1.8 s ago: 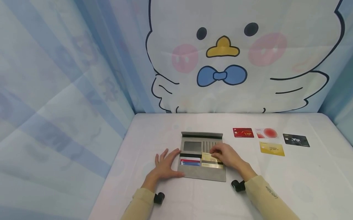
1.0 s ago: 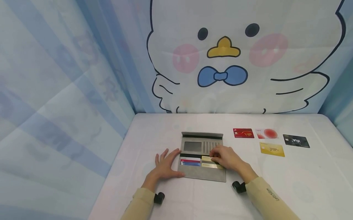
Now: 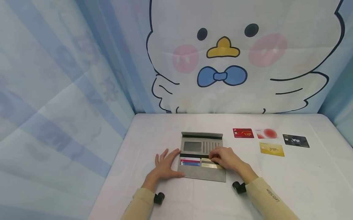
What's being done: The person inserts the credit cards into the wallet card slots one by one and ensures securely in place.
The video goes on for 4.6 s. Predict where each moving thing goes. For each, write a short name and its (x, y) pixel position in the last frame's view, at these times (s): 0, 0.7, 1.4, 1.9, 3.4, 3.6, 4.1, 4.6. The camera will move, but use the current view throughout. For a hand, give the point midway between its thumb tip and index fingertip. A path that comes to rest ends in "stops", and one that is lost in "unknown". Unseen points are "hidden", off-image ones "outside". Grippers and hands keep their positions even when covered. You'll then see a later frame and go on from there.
right hand: (211, 159) (211, 159) (211, 159) (212, 155) (226, 149) (229, 147) (235, 146) (239, 147)

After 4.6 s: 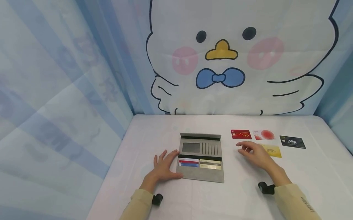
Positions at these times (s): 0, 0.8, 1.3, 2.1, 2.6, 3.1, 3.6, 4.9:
right hand: (237, 148) (239, 150) (241, 151) (252, 149) (255, 147) (262, 146) (267, 146) (267, 146)

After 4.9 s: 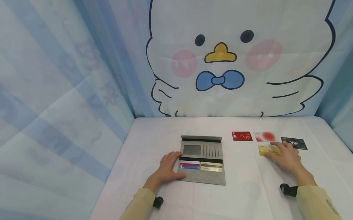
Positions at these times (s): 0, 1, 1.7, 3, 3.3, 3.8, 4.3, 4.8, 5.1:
yellow-gold VIP card: (270, 151) (271, 151) (272, 152) (269, 153) (265, 151) (257, 152) (255, 153) (250, 154) (246, 155)
right hand: (268, 148) (270, 151) (272, 152) (269, 148) (264, 146) (259, 147) (256, 147) (251, 146) (247, 148)

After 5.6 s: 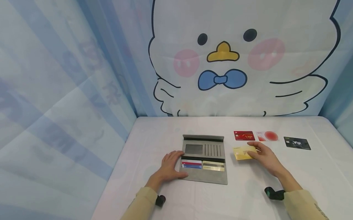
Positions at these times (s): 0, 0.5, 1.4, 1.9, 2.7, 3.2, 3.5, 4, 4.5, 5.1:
yellow-gold VIP card: (245, 153) (242, 151) (231, 152) (229, 154) (223, 151) (220, 151) (217, 150) (216, 149) stops
right hand: (247, 147) (244, 149) (233, 147) (231, 147) (227, 145) (225, 146) (222, 145) stops

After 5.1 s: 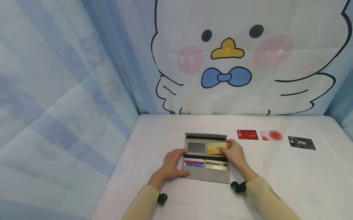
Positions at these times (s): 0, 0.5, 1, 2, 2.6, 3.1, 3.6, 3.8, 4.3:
yellow-gold VIP card: (217, 149) (215, 148) (215, 148) (215, 148) (211, 148) (208, 148) (206, 148) stops
right hand: (223, 145) (220, 144) (220, 144) (221, 147) (217, 147) (214, 147) stops

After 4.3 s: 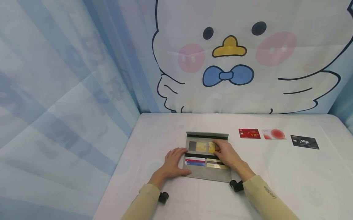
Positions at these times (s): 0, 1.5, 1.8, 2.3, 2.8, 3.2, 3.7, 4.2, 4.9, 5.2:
right hand: (213, 147) (212, 147) (212, 147) (213, 146) (214, 145) (212, 146) (212, 146) (214, 145) (225, 142) (231, 140)

